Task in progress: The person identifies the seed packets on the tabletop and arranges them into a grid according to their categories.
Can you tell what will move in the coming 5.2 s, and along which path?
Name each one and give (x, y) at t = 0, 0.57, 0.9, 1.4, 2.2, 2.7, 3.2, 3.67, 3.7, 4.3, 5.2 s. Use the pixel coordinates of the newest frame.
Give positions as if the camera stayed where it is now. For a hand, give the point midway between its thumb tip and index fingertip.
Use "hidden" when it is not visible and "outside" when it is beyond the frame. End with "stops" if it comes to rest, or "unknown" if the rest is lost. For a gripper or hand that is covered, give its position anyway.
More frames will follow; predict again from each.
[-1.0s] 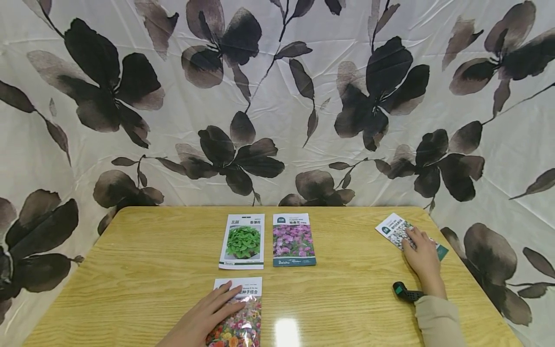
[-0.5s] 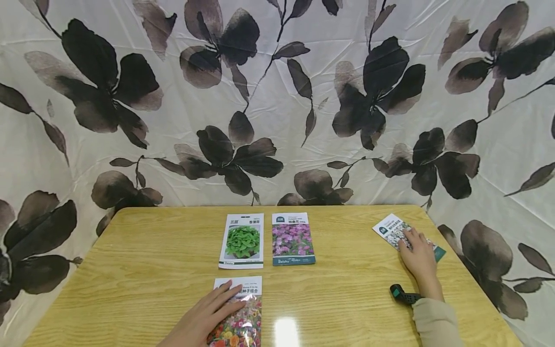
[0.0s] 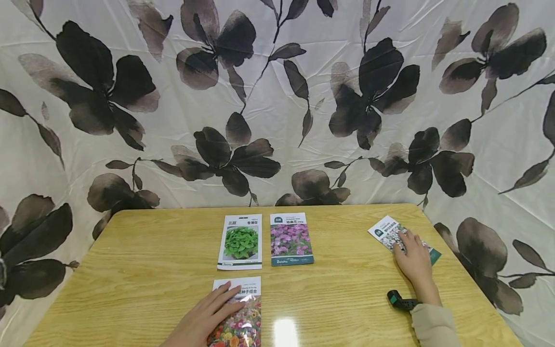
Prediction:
white flower seed packet: (403, 242) (402, 244) (401, 245) (399, 249) (392, 255) (388, 259) (386, 261) (383, 265) (383, 264) (380, 270) (371, 278)
right hand: (388, 236) (386, 239) (384, 241) (382, 244) (376, 247) (373, 252) (370, 255) (367, 258) (367, 258) (364, 265) (350, 281)

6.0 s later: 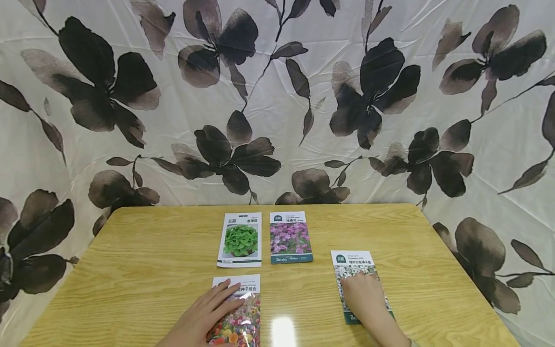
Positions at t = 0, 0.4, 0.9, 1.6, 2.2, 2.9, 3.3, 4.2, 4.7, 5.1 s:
white flower seed packet: (361, 285) (356, 288) (351, 295) (341, 306) (334, 310) (327, 310) (322, 310) (309, 315) (303, 316) (297, 316)
right hand: (340, 283) (335, 284) (327, 290) (317, 301) (310, 307) (301, 306) (295, 306) (281, 313) (273, 314) (267, 314)

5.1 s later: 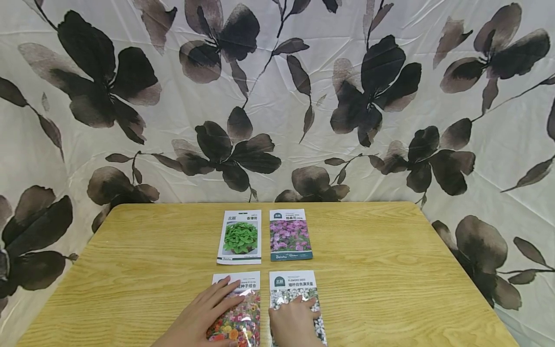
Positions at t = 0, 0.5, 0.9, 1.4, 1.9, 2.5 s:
right hand: (267, 312) (270, 311) (270, 315) (277, 314) (280, 286) (285, 314)

